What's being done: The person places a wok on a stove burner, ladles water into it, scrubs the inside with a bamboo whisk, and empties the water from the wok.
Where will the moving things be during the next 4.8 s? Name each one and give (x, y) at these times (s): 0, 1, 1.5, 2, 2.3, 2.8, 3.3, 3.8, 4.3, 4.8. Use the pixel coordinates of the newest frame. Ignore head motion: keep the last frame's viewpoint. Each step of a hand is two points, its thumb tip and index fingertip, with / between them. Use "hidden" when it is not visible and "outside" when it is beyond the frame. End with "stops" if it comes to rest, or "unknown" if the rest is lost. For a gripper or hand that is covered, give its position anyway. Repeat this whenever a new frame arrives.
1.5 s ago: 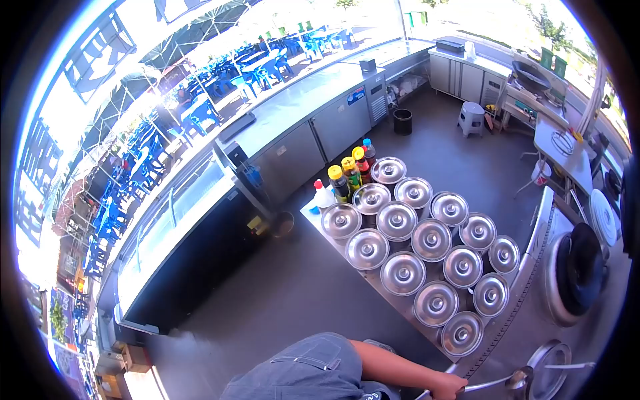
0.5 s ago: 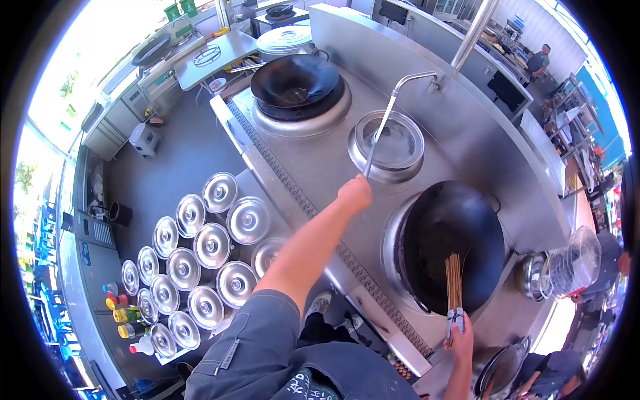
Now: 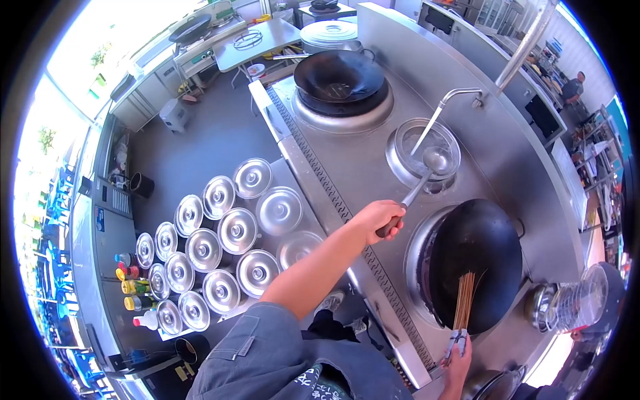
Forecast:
long steel ladle: (416, 191) (401, 185) (415, 174) (450, 182) (452, 222) (435, 257) (398, 231) (386, 244) (385, 245) (390, 252)
bamboo wok whisk: (463, 312) (469, 308) (475, 328) (481, 323) (485, 318) (478, 300) (461, 286) (461, 281) (468, 275) (494, 314)
left hand: (401, 211)/(401, 212) (390, 216)/(389, 207) (410, 188)/(408, 186) (429, 204)/(428, 204) (415, 251)/(418, 246) (380, 300)/(386, 288) (359, 285)/(365, 275) (356, 284)/(357, 276) (354, 280)/(356, 272) (439, 330)/(448, 324)
right hand: (456, 345)/(465, 335) (453, 346)/(464, 336) (455, 359)/(465, 350) (459, 354)/(468, 347) (465, 348)/(475, 340) (469, 330)/(482, 318) (459, 314)/(467, 298) (460, 309)/(468, 292) (464, 302)/(472, 286) (474, 347)/(486, 337)

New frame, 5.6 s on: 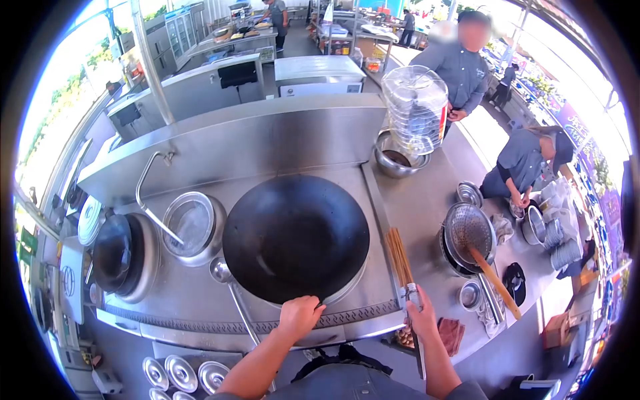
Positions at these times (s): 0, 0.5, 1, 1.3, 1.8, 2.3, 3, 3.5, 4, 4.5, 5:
large black wok: (296, 240) (291, 218) (285, 188) (284, 182) (289, 194) (297, 234) (296, 245) stops
long steel ladle: (242, 315) (242, 315) (242, 315) (242, 315) (242, 315) (242, 315) (242, 315) (242, 315) (242, 315) (245, 313) (205, 296)
bamboo wok whisk: (403, 267) (405, 276) (406, 281) (409, 282) (406, 282) (407, 282) (403, 293) (403, 302) (399, 301) (394, 302) (393, 301)
left hand: (324, 307)/(313, 309) (310, 244)/(295, 242) (289, 144)/(263, 159) (292, 129)/(267, 144) (303, 155)/(276, 166) (320, 297)/(305, 294) (324, 312)/(315, 316) (323, 310)/(316, 314) (297, 318)/(292, 316) (262, 355)/(266, 355) (230, 343)/(227, 340)
right hand: (406, 305)/(414, 288) (412, 310)/(418, 296) (414, 315)/(419, 302) (416, 316)/(420, 303) (412, 315)/(418, 303) (411, 312)/(416, 301) (407, 323)/(412, 313) (406, 329)/(410, 320) (402, 329)/(407, 319) (401, 324)/(404, 315) (401, 322)/(403, 314)

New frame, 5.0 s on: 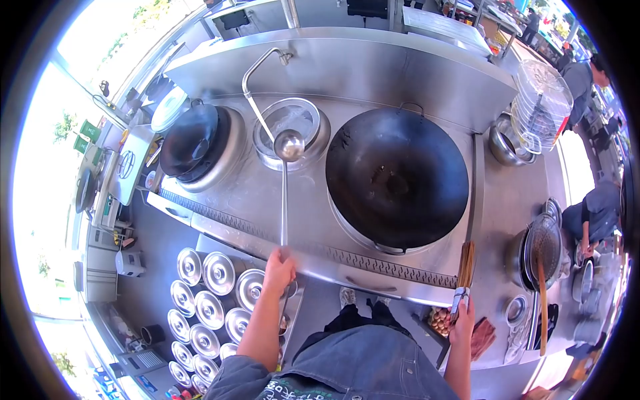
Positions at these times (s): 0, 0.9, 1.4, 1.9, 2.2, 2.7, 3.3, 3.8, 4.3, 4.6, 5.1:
long steel ladle: (285, 200) (277, 139) (288, 147) (272, 161) (273, 141) (265, 155) (273, 155) (241, 140) (253, 146) (230, 103) (302, 216)
bamboo wok whisk: (465, 276) (464, 277) (461, 277) (463, 278) (462, 275) (462, 272) (460, 270) (459, 266) stops
curved steel faucet spout: (256, 64) (256, 64) (256, 64) (256, 64) (256, 64) (256, 64) (256, 64) (256, 60) (247, 56) (250, 51) (254, 51)
left hand: (293, 256)/(290, 253) (281, 174)/(273, 170) (287, 162)/(285, 165) (272, 194)/(268, 189) (265, 148)/(266, 151) (263, 201)/(258, 188) (276, 227)/(262, 208) (255, 200)/(240, 186) (273, 197)/(258, 188) (244, 147)/(236, 141) (305, 273)/(299, 261)

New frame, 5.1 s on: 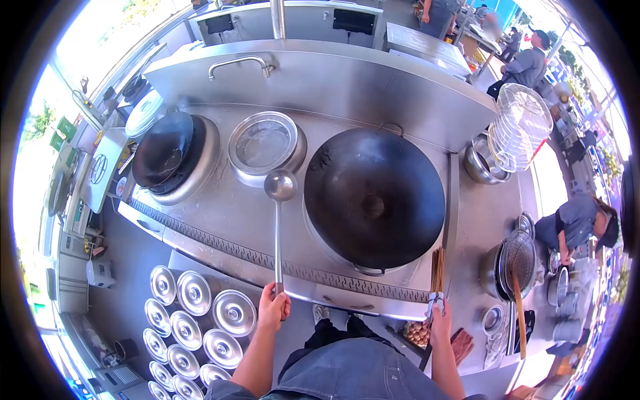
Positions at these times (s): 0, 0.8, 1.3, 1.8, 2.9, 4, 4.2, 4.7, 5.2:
large black wok: (374, 199) (374, 199) (374, 199) (376, 198) (374, 194) (356, 262) (352, 267) (353, 271) (354, 272)
long steel ladle: (278, 235) (285, 256) stops
left hand: (283, 294)/(277, 281) (292, 303)/(288, 292) (362, 286)/(367, 271) (380, 288)/(382, 279) (384, 280)/(378, 275) (356, 362)/(344, 363) (349, 366)/(338, 364) (350, 369)/(340, 367) (350, 369)/(342, 368)
right hand: (435, 305)/(442, 298) (422, 311)/(436, 297) (428, 325)/(443, 316) (417, 358)/(423, 355) outside/(400, 397) (410, 393)/(404, 394) (405, 390)/(403, 389) stops

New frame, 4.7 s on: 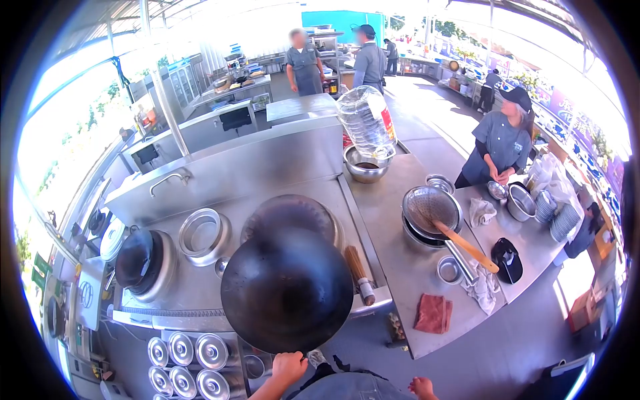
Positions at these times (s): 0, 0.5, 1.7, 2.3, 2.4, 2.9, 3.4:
large black wok: (287, 291) (287, 291) (285, 284) (278, 265) (277, 256) (278, 244) (278, 241)
left hand: (307, 361)/(298, 362) (307, 360)/(299, 361) (302, 361)/(297, 360) (287, 321)/(283, 321) (287, 311)/(283, 310) (292, 295)/(290, 295) (290, 293)/(289, 293)

